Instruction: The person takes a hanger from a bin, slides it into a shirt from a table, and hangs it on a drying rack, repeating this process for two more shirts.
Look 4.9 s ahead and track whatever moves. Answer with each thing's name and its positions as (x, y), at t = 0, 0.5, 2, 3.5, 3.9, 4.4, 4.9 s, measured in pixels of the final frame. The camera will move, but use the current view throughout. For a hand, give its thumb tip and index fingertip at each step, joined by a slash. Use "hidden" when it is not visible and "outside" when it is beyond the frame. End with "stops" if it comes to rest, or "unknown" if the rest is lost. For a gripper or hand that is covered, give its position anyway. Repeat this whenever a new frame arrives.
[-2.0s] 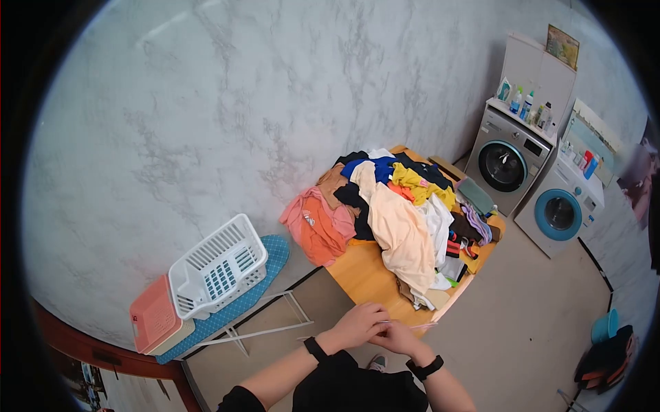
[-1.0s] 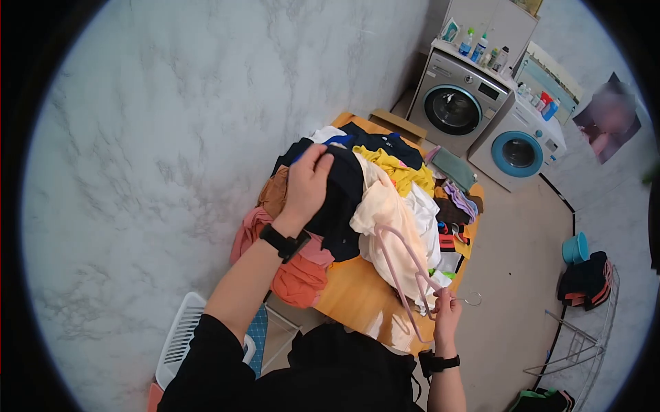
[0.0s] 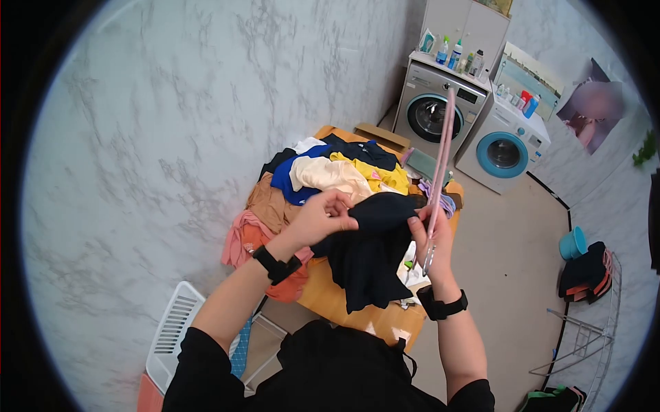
pink plastic hanger: (441, 175) (506, 180) (408, 215) (413, 248) (413, 247) (407, 243) (404, 229)
black printed T-shirt: (371, 247) (403, 230) (399, 259) (377, 252) (383, 255) (380, 261) (384, 261)
left hand: (355, 227)/(351, 209) (325, 202)/(330, 192) (381, 240)/(383, 215) (364, 265)/(360, 245) (365, 268)/(362, 270) (367, 243)/(371, 242) (377, 234)/(377, 227)
right hand: (409, 219)/(419, 220) (479, 210)/(484, 214) (411, 236)/(414, 228) (411, 263)/(410, 254) (414, 270)/(413, 259) (411, 271)/(408, 260) (414, 269)/(409, 255)

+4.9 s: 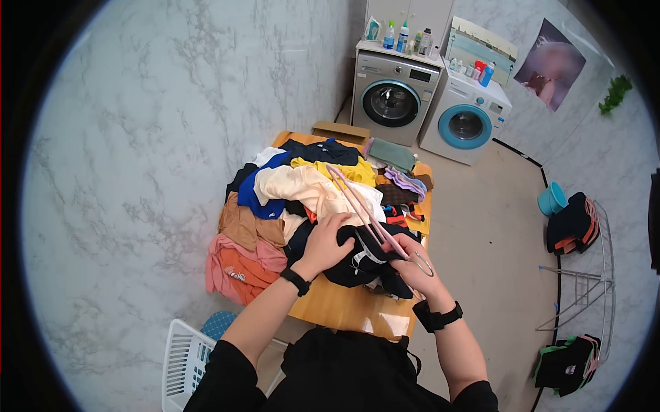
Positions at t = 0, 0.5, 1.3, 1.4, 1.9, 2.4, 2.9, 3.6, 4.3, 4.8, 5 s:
pink plastic hanger: (376, 225) (429, 224) (380, 216) (367, 231) (365, 228) (367, 232) (369, 235) (349, 227) outside (652, 249) (632, 288)
black printed T-shirt: (361, 263) (365, 253) (358, 263) (353, 260) (342, 243) (339, 246) (338, 251) (356, 257) (497, 150) (604, 317) (594, 339)
left hand: (350, 234)/(349, 227) (350, 213)/(348, 217) (342, 221)/(347, 223) (331, 213)/(332, 221) (303, 194)/(314, 200) (301, 201)/(299, 214) (293, 208)/(292, 207) (339, 231)/(337, 221) outside/(400, 9) (639, 236)/(631, 231) (619, 276)/(615, 273)
right hand: (394, 263)/(386, 250) (429, 240)/(426, 240) (422, 222)/(404, 242) (409, 228)/(399, 254) (396, 229)/(395, 255) (396, 228)/(396, 254) (397, 234)/(400, 253) (357, 224)/(378, 230) (636, 163)/(632, 157) unknown

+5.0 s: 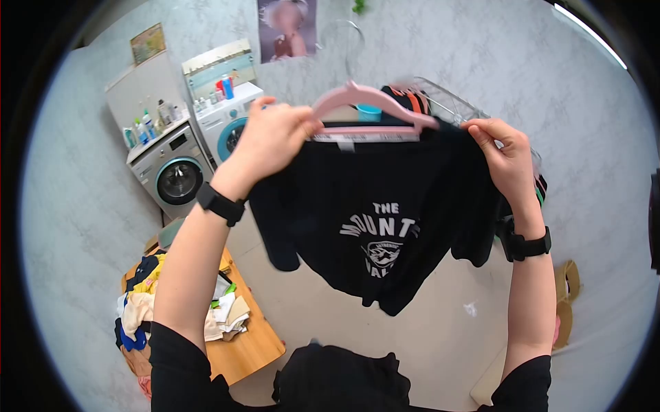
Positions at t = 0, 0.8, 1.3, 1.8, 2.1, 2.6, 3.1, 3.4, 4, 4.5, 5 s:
pink plastic hanger: (356, 101) (366, 101) (375, 81) (375, 71) (362, 72) (364, 79) (371, 74) (387, 84) (393, 87) stops
black printed T-shirt: (373, 211) (373, 140) (376, 106) (375, 90) (357, 87) (357, 88) (368, 83) (379, 91) (381, 89) (390, 96) (390, 96)
left hand: (312, 124)/(311, 128) (350, 110)/(347, 114) (361, 89)/(359, 91) (337, 80)/(339, 78) (353, 74)/(352, 74) (360, 81)/(359, 85) (369, 73)/(366, 75) (384, 82)/(382, 85) (392, 86)/(393, 88) (393, 89)/(393, 90) (397, 84)/(399, 84)
right hand: (472, 127)/(467, 122) (406, 105)/(407, 103) (394, 86)/(396, 82) (390, 72)/(391, 71) (373, 79)/(373, 78) (371, 80)/(372, 80) (400, 78)/(400, 77) stops

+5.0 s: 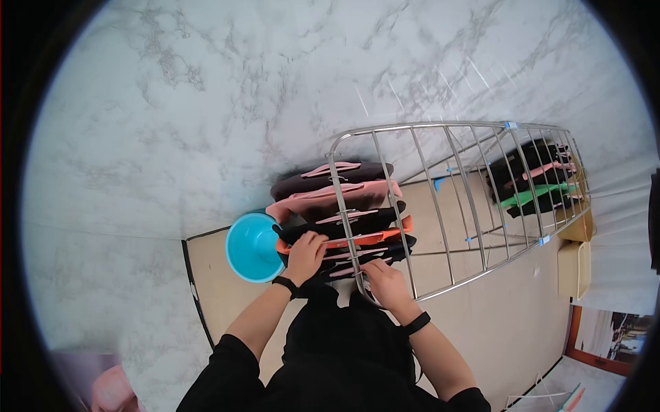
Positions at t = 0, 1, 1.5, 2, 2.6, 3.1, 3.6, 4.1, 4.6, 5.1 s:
left hand: (327, 248)/(327, 240) (342, 243)/(342, 240) (339, 258)/(336, 250) (335, 250)/(334, 245) (331, 278)/(335, 272) (338, 299)/(338, 296) unknown
right hand: (369, 274)/(363, 269) (366, 276)/(364, 271) (367, 275)/(365, 270) (366, 270)/(363, 266) (378, 281)/(378, 273) (431, 379)/(437, 376) unknown

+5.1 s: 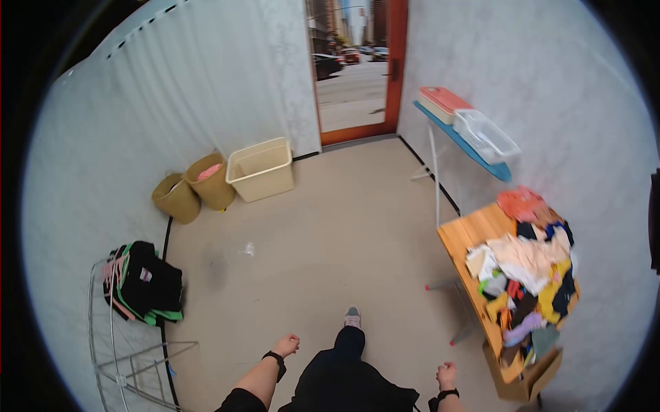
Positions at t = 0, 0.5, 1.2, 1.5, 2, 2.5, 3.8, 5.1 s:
wooden hanger: hidden hidden hidden hidden hidden hidden (237, 140) (436, 183)
left hand: (296, 342)/(297, 341) (312, 268)/(313, 271) (320, 197)/(320, 200) (289, 211)/(291, 215) (258, 178)/(260, 180) (254, 158)/(255, 161) (238, 147)/(236, 150) (462, 166)/(463, 171)
right hand: (438, 368)/(443, 365) (439, 280)/(443, 275) (410, 205)/(411, 205) (380, 182)/(381, 183) (299, 143)/(300, 144) (268, 163)/(268, 164) (240, 140)/(238, 140) (429, 181)/(429, 191)

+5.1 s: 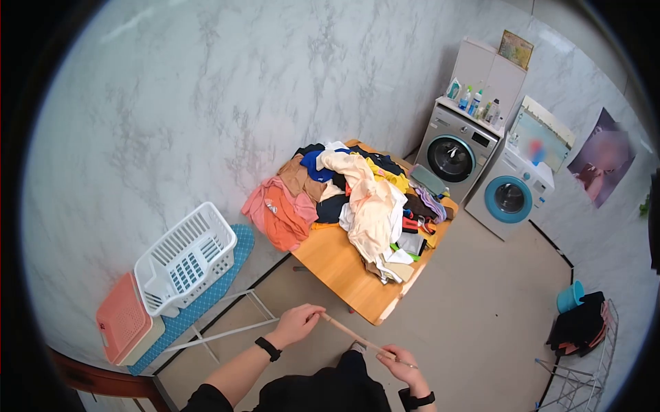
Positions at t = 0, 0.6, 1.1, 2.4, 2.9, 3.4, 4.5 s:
wooden hanger: (376, 348) (415, 255) (398, 263) (523, 345) (492, 366) (524, 358) (461, 337)
cream shirt: (368, 206) (368, 206) (369, 214) (483, 332) (456, 338) (433, 303) (435, 308)
left hand: (318, 317)/(321, 315) (355, 206)/(358, 197) (359, 164)/(362, 160) (538, 315)/(543, 306) (504, 307)/(501, 307) (480, 298)/(476, 294) (476, 251)/(482, 254)
right hand: (376, 357)/(378, 352) (413, 261)/(417, 262) (394, 264)/(400, 268) (504, 343)/(525, 341) (487, 362)/(495, 360) (510, 353)/(518, 343) (455, 331)/(458, 330)

